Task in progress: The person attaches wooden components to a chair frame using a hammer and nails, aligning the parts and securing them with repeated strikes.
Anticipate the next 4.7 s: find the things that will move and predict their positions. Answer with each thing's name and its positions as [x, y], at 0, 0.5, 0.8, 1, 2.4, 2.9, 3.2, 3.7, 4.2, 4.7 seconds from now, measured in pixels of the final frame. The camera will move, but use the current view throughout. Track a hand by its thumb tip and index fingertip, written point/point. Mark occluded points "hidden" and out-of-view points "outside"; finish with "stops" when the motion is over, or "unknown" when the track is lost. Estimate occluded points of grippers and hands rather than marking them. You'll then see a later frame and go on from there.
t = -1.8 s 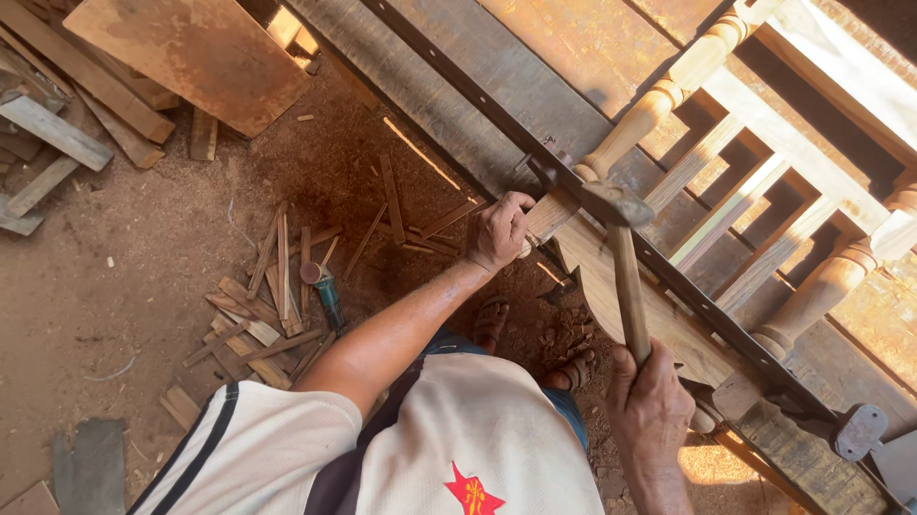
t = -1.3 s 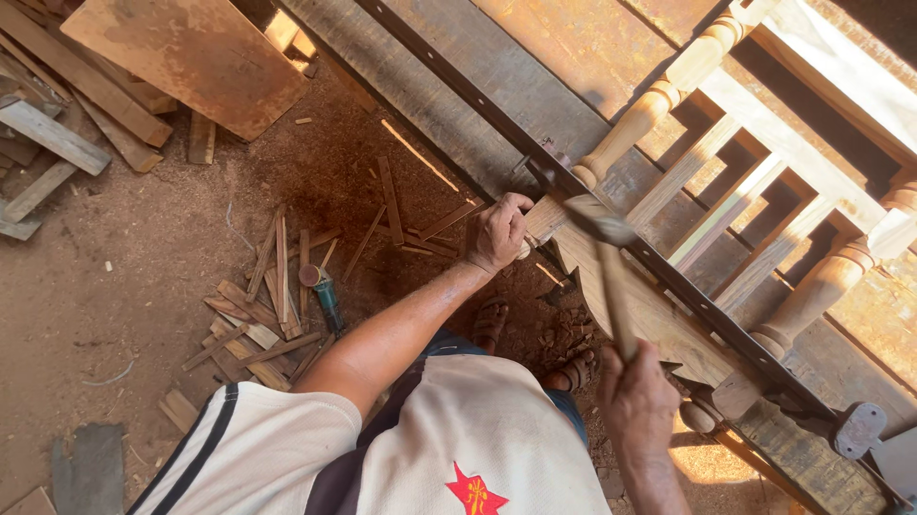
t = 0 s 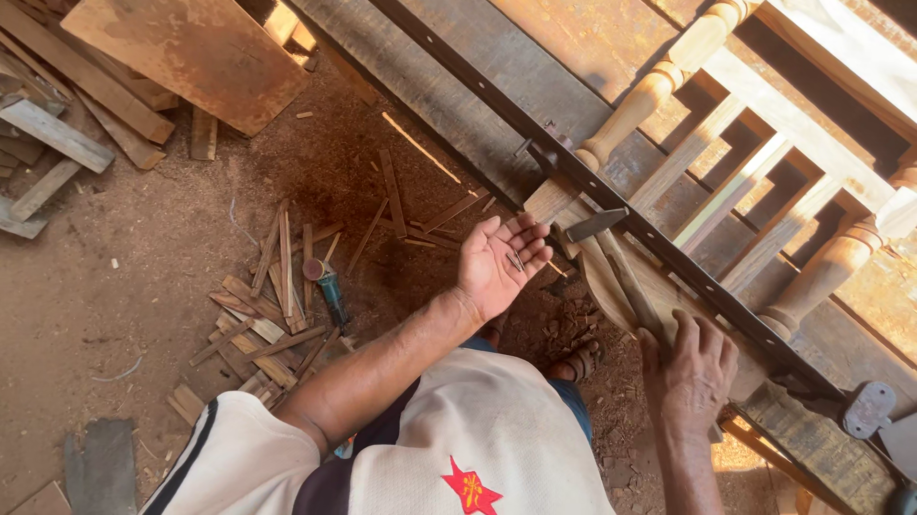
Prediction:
wooden-handled hammer: [635, 298] [652, 319] [652, 319] [652, 319] [619, 324] [611, 310] [603, 271] [607, 270] [632, 255] [633, 264]
handful of small nails: [516, 260] [559, 284] [564, 290] [565, 292] hidden hidden hidden hidden hidden hidden
left hand: [498, 220]/[525, 220] [519, 217]/[592, 242] [530, 226]/[599, 251] [537, 232]/[597, 256] [549, 194]/[549, 189] [551, 199]/[555, 177] [550, 200]/[547, 156] [551, 198]/[545, 156] [536, 194]/[530, 170] [522, 205]/[520, 200]
right hand: [641, 329]/[675, 318] [566, 299]/[576, 289] [569, 301]/[579, 295] [571, 304]/[579, 303] [625, 367]/[633, 386] [609, 373]/[619, 365] [612, 329]/[631, 336] [617, 325]/[636, 341] [632, 330]/[653, 345] [637, 324]/[656, 338]

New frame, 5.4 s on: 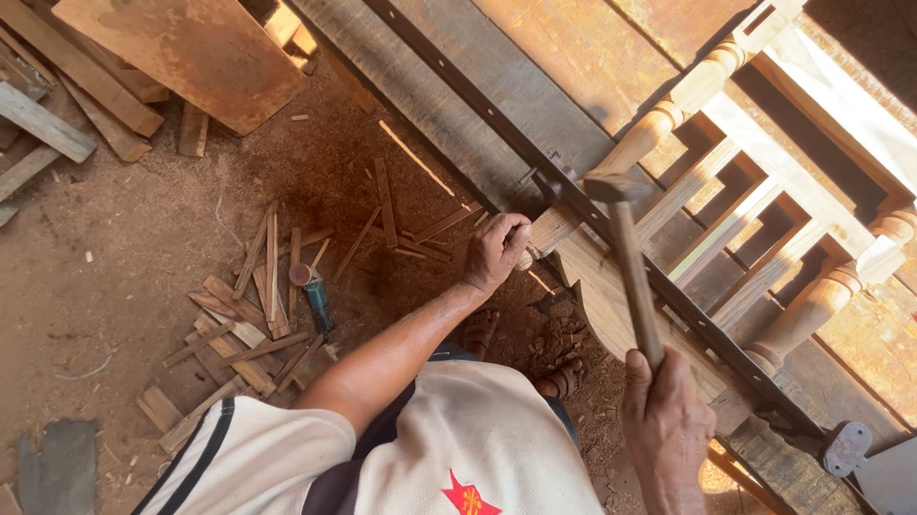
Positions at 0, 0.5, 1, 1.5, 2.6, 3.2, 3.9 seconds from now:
wooden-handled hammer: [635, 283] [633, 294] [592, 301] [591, 297] [730, 451] outside outside
handful of small nails: hidden hidden hidden hidden [636, 366] [740, 505] hidden
left hand: [528, 226]/[525, 222] [527, 224]/[524, 220] [525, 223]/[523, 220] [525, 223]/[522, 219] [632, 304]/[680, 343] [734, 428]/[791, 486] outside
right hand: [634, 358]/[649, 373] [621, 356]/[637, 372] [605, 349]/[620, 370] [599, 344]/[613, 368] [685, 439]/[684, 435] outside outside

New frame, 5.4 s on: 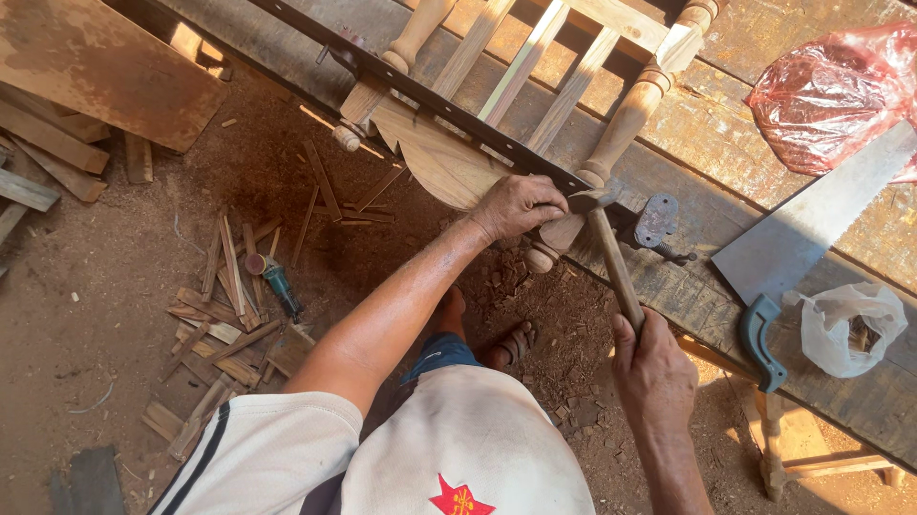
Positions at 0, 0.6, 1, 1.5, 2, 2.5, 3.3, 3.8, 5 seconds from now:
wooden-handled hammer: [619, 279] [629, 272] [656, 272] [628, 284] [606, 276] [609, 283] [604, 281] [599, 277] [729, 275]
left hand: [564, 216]/[563, 208] [559, 209]/[562, 208] [542, 188]/[548, 187] [538, 189]/[544, 187] [541, 193]/[545, 193] [539, 191]/[543, 192] [543, 190]/[546, 190] [545, 188]/[548, 190] [535, 187]/[542, 188]
right hand: [622, 323]/[638, 319] [628, 320]/[646, 327] [645, 319]/[659, 328] [635, 316]/[650, 327] [616, 317]/[633, 332] [617, 316]/[632, 333] [626, 322]/[633, 332] [605, 322]/[617, 341] [703, 317]/[728, 319]

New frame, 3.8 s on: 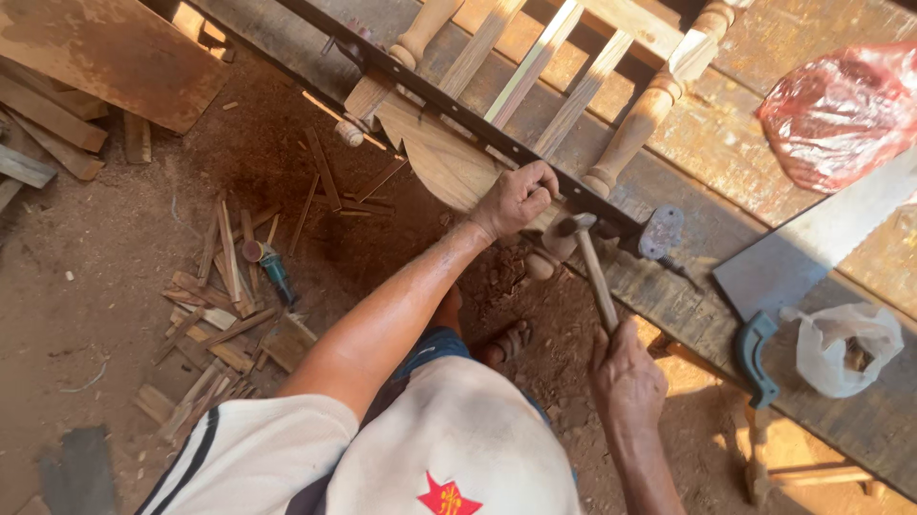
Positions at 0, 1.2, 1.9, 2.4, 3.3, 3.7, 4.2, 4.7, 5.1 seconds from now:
wooden-handled hammer: [599, 286] [731, 292] [712, 232] stops
long metal bar clamp: [390, 69] [390, 69] [390, 69] [363, 80] [382, 89] [394, 94] [389, 101] [377, 104] [408, 98]
left hand: [549, 192]/[552, 194] [540, 190]/[546, 192] [528, 213]/[522, 222] [610, 271]/[607, 225] [629, 261]/[618, 215] [637, 263]/[628, 218] [638, 253]/[630, 217] [618, 270]/[606, 228] [466, 329]/[462, 334]
right hand: [603, 331]/[614, 351] [702, 332]/[728, 335] [705, 272]/[697, 274] [671, 309]/[681, 322] [667, 271]/[687, 275] [716, 206]/[717, 218] [687, 205]/[674, 219] [679, 236]/[690, 230] [753, 203]/[746, 227]

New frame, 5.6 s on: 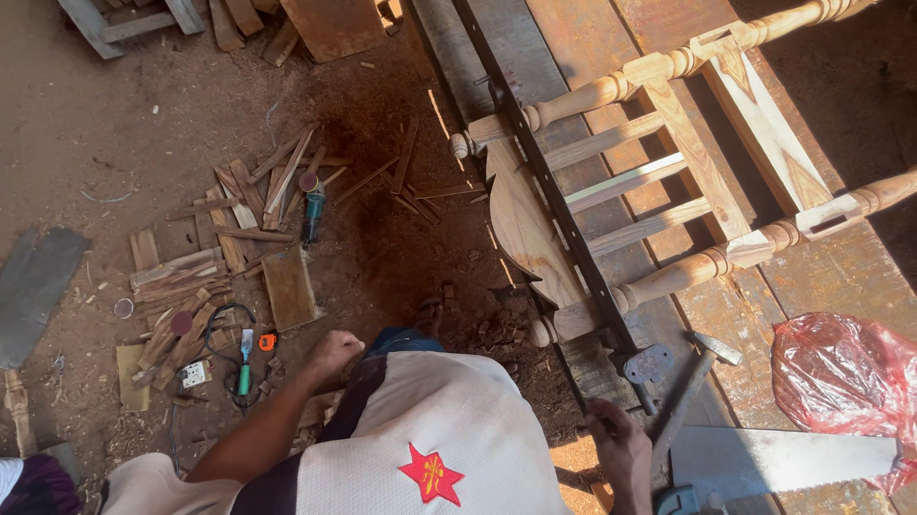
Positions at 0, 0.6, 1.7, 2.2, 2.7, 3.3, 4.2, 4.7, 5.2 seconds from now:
long metal bar clamp: [519, 126] [534, 139] [498, 134] [464, 40] outside [483, 8] [445, 9] stops
left hand: [361, 346]/[359, 348] [316, 275]/[313, 279] [476, 53]/[478, 80] [474, 56]/[476, 89] [476, 20]/[476, 54] outside [487, 43]/[510, 43] [540, 224]/[554, 220] [560, 339]/[560, 342]
right hand: [612, 410]/[604, 420] [672, 387]/[672, 394] [554, 204]/[565, 210] [537, 124]/[551, 130] [527, 101]/[544, 106] [503, 49]/[525, 47] [483, 62]/[493, 64] [533, 222]/[541, 232] [561, 346]/[560, 357]

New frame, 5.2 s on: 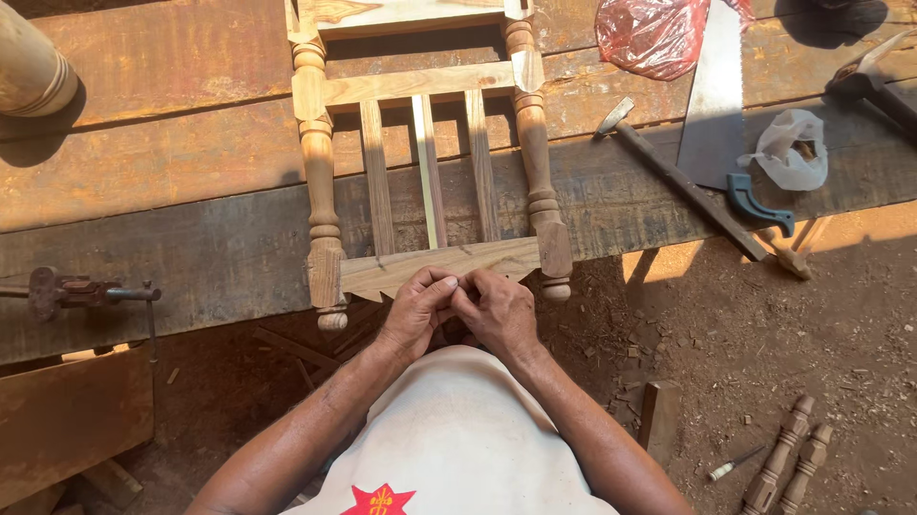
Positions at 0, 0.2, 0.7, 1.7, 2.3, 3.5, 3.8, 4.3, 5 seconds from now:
hand saw with teal handle: [714, 114] [714, 114] [693, 153] [707, 242] [544, 162] [569, 178] [585, 189] [574, 173] [566, 173]
left hand: [451, 282]/[455, 281] [480, 274]/[484, 275] [398, 227]/[393, 226] [407, 226]/[404, 226] stops
right hand: [455, 289]/[467, 291] [483, 286]/[496, 285] [688, 184]/[728, 175] [751, 261]/[755, 262] [553, 216]/[557, 197] [571, 224]/[583, 199] [577, 236]/[594, 213] [570, 223]/[587, 200] [561, 228]/[582, 203]

